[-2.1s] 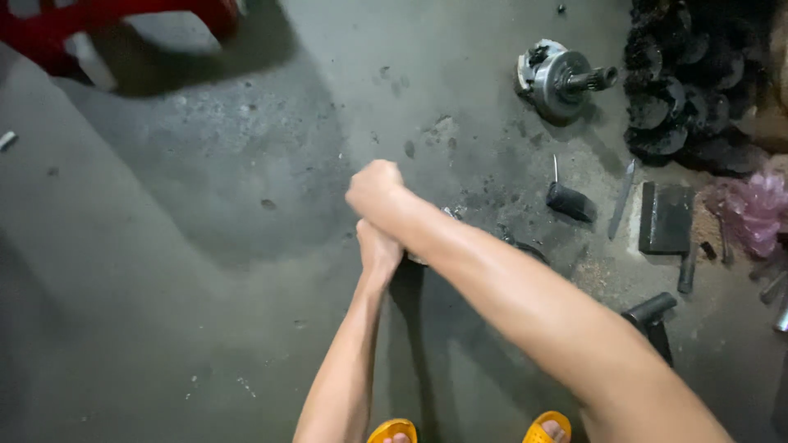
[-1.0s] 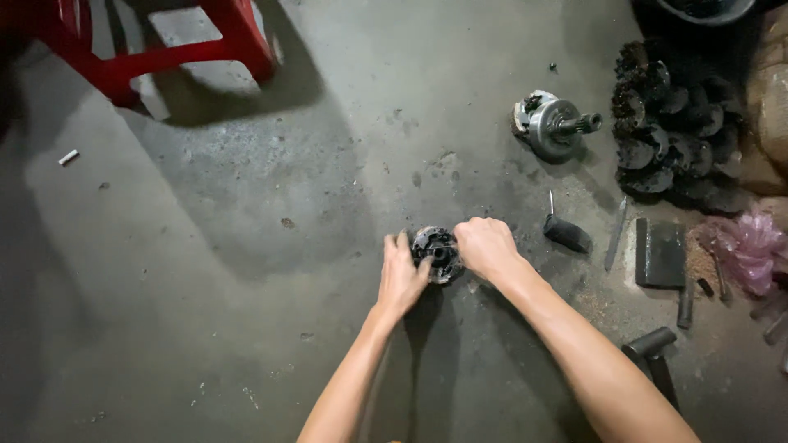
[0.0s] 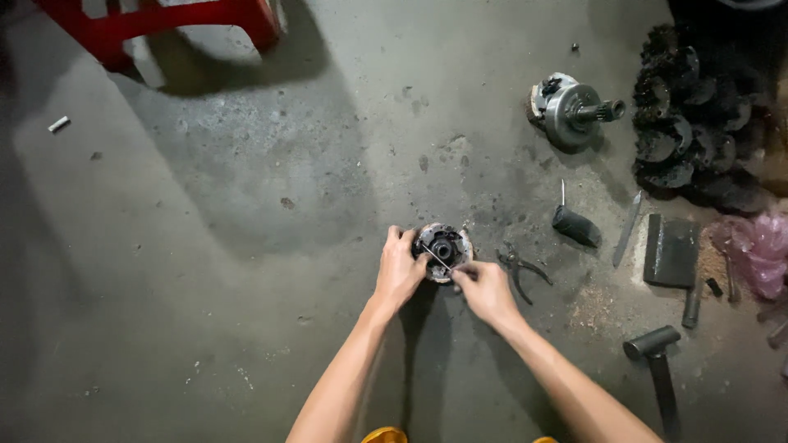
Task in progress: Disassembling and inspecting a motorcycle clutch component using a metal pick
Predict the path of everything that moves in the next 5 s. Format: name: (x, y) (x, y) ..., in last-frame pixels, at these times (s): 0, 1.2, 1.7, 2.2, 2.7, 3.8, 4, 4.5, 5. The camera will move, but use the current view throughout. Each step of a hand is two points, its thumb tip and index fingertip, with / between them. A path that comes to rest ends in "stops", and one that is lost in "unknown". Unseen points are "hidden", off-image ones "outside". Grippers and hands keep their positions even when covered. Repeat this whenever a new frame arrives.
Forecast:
round clutch shoe assembly: (442, 252) (440, 266) (446, 252) (443, 238) (442, 244) (439, 241) (433, 249) (433, 244) (444, 231)
long thin metal pick: (440, 261) hidden hidden hidden (441, 244) hidden hidden (456, 186) (504, 165)
left hand: (427, 256)/(419, 241) (432, 262)/(421, 252) (430, 280)/(450, 224) (442, 265)/(420, 241) (429, 245)/(420, 224) (430, 241)/(418, 229) (431, 235)/(421, 232) (421, 244)/(408, 232) (445, 261)/(429, 207)
right hand: (455, 276)/(453, 275) (427, 234)/(431, 251) (503, 229)/(507, 233) (474, 233)/(480, 237) (462, 252)/(461, 250) (452, 252)/(450, 257) (438, 238)/(444, 250) (477, 199)/(475, 189) (505, 271)/(517, 257)

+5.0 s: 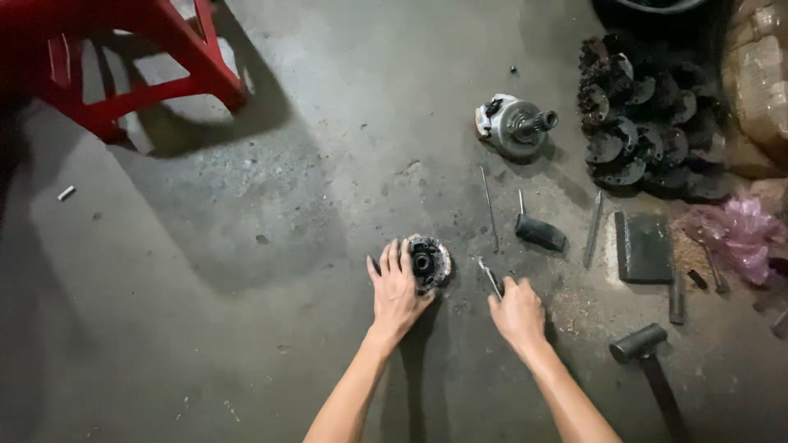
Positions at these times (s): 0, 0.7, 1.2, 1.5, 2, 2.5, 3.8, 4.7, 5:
round clutch shoe assembly: (424, 263) (391, 237) (391, 237) (397, 239) (393, 235) (393, 235) (427, 228) (408, 251) (405, 203)
dark-handled pliers: (492, 281) (417, 224) (416, 221) (430, 221) (429, 226) (436, 221) (577, 214) stops
steel hammer: (651, 372) (651, 372) (651, 372) (651, 372) (651, 372) (651, 372) (628, 353) (543, 224) (540, 233)
left hand: (430, 293)/(405, 241) (418, 269)/(385, 219) (422, 269)/(387, 221) (400, 268)/(415, 226) (415, 270)/(389, 220) (411, 279)/(393, 216) (416, 256)/(392, 207) (390, 292)/(370, 246) (375, 252)/(365, 199)
right hand: (496, 300)/(509, 286) (435, 223)/(430, 225) (437, 222)/(427, 230) (447, 217)/(440, 209) (437, 224)/(426, 231) (451, 218)/(440, 224) (630, 353)/(639, 356) (521, 284)/(529, 262) (521, 361)/(522, 349)

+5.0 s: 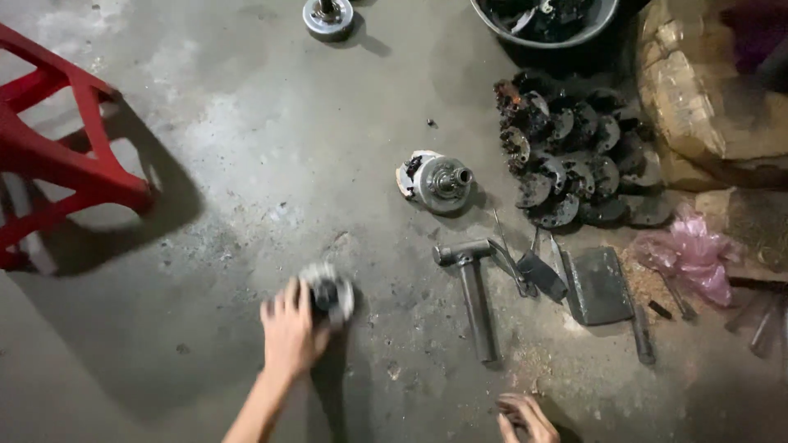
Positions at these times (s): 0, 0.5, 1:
round clutch shoe assembly: (324, 295) (295, 72) (295, 72)
clutch drum with geared shaft: (445, 183) (445, 183) (483, 225)
left hand: (325, 331)/(301, 281) (369, 285)/(367, 275) (416, 201)/(386, 162)
right hand: (500, 418)/(499, 403) (460, 229)/(499, 203) (498, 238)/(508, 231)

